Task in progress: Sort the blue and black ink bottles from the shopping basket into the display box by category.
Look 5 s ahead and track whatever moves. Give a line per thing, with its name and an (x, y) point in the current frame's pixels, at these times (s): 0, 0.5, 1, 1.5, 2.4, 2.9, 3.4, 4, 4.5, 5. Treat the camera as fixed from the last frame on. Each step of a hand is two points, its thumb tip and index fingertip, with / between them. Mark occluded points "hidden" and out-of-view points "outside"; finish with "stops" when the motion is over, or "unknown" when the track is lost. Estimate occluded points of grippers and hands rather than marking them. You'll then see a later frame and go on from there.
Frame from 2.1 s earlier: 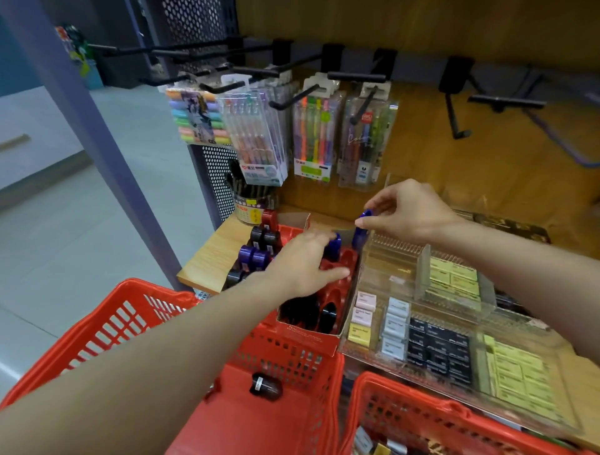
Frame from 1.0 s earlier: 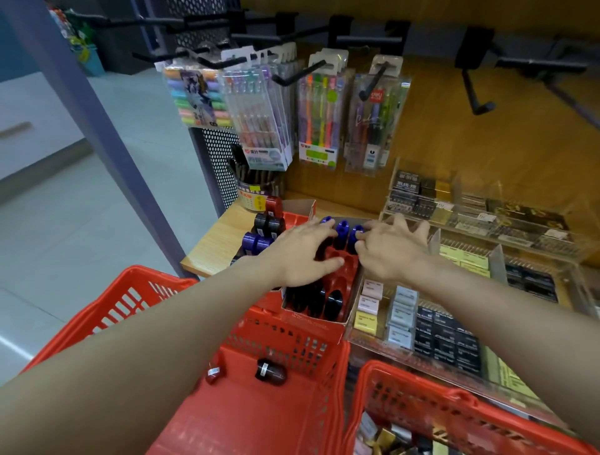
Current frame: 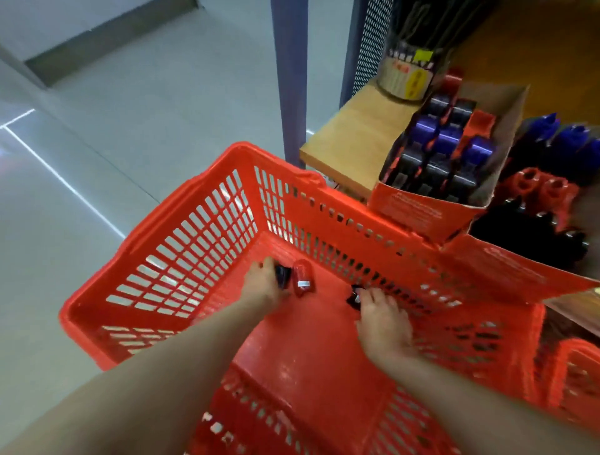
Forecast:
black ink bottle: (356, 297) (342, 307) outside outside (565, 157) (537, 165) (544, 165) (553, 165) stops
black ink bottle: (282, 276) (276, 272) hidden outside (544, 203) (545, 206) outside (598, 174) (581, 175) (583, 175)
left hand: (290, 292)/(273, 265) (283, 277)/(285, 264) outside outside (567, 207)/(538, 178) (581, 207)/(549, 174) outside outside/(561, 190) (593, 251)/(564, 187) (288, 234)/(293, 221)
right hand: (359, 308)/(357, 285) (325, 312)/(339, 290) unknown

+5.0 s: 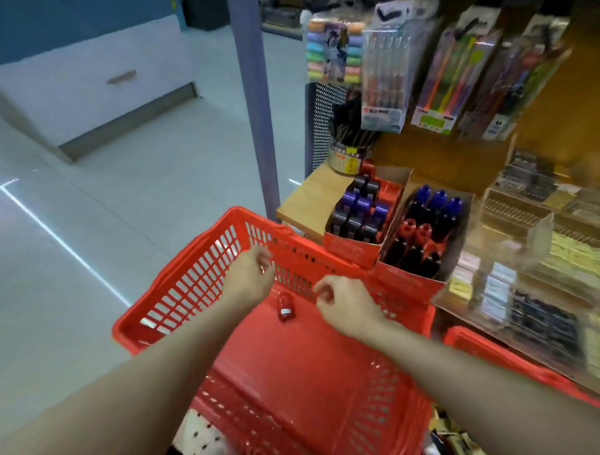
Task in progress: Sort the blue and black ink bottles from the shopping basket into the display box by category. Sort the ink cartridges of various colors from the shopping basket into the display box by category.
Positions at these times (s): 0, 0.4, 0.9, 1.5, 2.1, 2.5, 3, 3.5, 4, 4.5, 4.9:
red ink bottle: (285, 305) (285, 305) (322, 306) (435, 241) (446, 234) (435, 242) stops
left hand: (268, 268)/(272, 259) (259, 343)/(265, 325) (311, 322)/(317, 287) (440, 262)/(434, 245) (417, 282)/(423, 240) (411, 279)/(422, 239) (407, 280)/(423, 240) (420, 385)/(432, 343) outside (433, 436)/(449, 415) (390, 419)/(402, 392)
right hand: (321, 298)/(312, 292) (274, 322)/(270, 305) (305, 312)/(320, 292) (450, 235)/(451, 214) (440, 236)/(443, 211) (442, 239)/(429, 222) (453, 256)/(429, 231) (557, 424)/(531, 414) outside outside outside

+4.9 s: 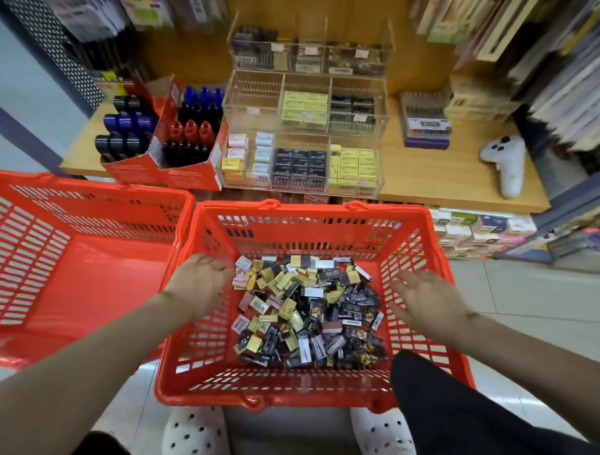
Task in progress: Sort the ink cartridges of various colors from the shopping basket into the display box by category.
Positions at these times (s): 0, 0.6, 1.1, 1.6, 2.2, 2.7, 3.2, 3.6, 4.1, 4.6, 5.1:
stack of small white and grey boxes: hidden hidden hidden (336, 257) (335, 275) (304, 301) (284, 318) (285, 314) (267, 321) (271, 311) (302, 219)
stack of small white and grey boxes: hidden hidden hidden hidden hidden hidden hidden hidden hidden (303, 317) (368, 202)
left hand: (228, 287)/(238, 266) (287, 289)/(295, 273) (280, 295)/(284, 278) (323, 268)/(327, 270) (334, 270)/(338, 276) unknown
right hand: (385, 303)/(387, 282) (342, 318)/(341, 306) (327, 323)/(322, 320) (331, 262)/(336, 264) (345, 290)/(341, 287) (341, 339)/(347, 340) (339, 315)/(339, 318) (310, 303)/(304, 307) (297, 350)/(319, 326) (305, 321)/(306, 308) (355, 211)/(362, 182)

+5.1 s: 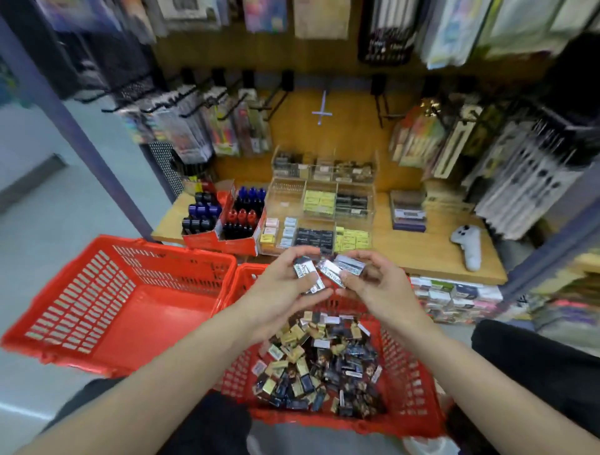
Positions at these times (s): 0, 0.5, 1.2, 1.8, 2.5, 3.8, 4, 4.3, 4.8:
stack of small white and grey boxes: (308, 275) (310, 240) (299, 221) (289, 205) (300, 207) (307, 185) (307, 184) (306, 188) (329, 152)
stack of small white and grey boxes: (343, 267) (338, 235) (319, 208) (336, 159) (326, 165) (323, 171) stops
left hand: (320, 277)/(322, 254) (325, 227)/(325, 218) (305, 195)/(310, 197) (290, 179)/(295, 179) (298, 180)/(307, 185) (295, 180)/(297, 172) (298, 179)/(300, 171) (297, 180)/(301, 180) (293, 167)/(294, 174)
right hand: (338, 272)/(341, 257) (339, 227)/(335, 216) (310, 212)/(312, 188) (328, 164)/(332, 155) (320, 152)/(324, 163) (310, 180)/(311, 166) (309, 180)/(306, 165) (299, 189)/(301, 167) (322, 158)/(326, 147)

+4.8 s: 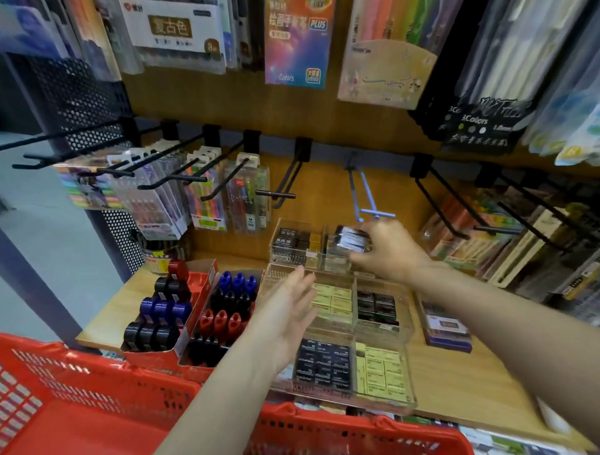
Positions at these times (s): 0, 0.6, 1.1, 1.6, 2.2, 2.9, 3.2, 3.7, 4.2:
stack of small white and grey boxes: (352, 240) (335, 253) stops
left hand: (309, 269)/(305, 270) (300, 277)/(310, 277) (307, 285)/(314, 277) (316, 397)/(316, 361) outside outside outside outside outside
right hand: (347, 252)/(350, 236) (338, 251)/(339, 244) (363, 274)/(339, 254) (362, 394)/(343, 368) outside outside outside outside outside

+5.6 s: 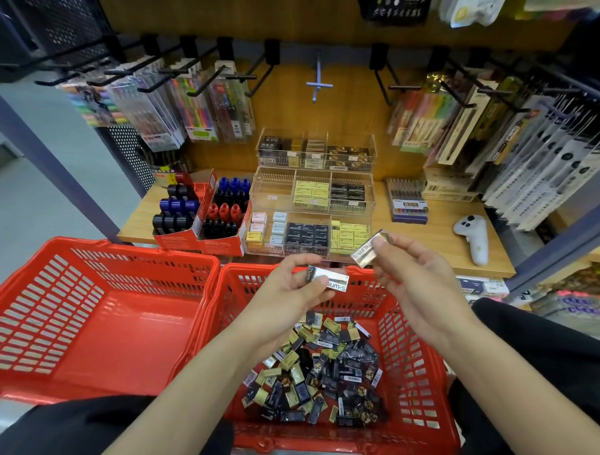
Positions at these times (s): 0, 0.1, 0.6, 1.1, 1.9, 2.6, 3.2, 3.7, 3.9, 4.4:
small white and grey box: (328, 279) (327, 278) (338, 294) (305, 292) (298, 311) (322, 323) (320, 282) (291, 169) (292, 142) (293, 143)
small white and grey box: (369, 249) (372, 258) (339, 277) (304, 281) (298, 298) (325, 308) (314, 266) (325, 149) (322, 137) (311, 142)
small white and grey box: (362, 330) (362, 330) (362, 330) (360, 327) (327, 326) (360, 285) (332, 254) (337, 150) (330, 136) (315, 141)
left hand: (326, 279)/(325, 258) (324, 279)/(329, 263) (332, 278)/(338, 262) (301, 291)/(306, 288) (295, 308)/(301, 309) (320, 300)/(325, 295) (319, 267)/(318, 258) (289, 168)/(284, 165) (290, 137)/(285, 134) (289, 136)/(284, 136)
right hand: (375, 244)/(374, 235) (367, 250)/(363, 236) (329, 265)/(332, 261) (356, 325)/(353, 319) (332, 317)/(330, 324) (356, 283)/(348, 281) (322, 264)/(321, 240) (330, 152)/(333, 142) (323, 135)/(331, 129) (314, 137)/(311, 131)

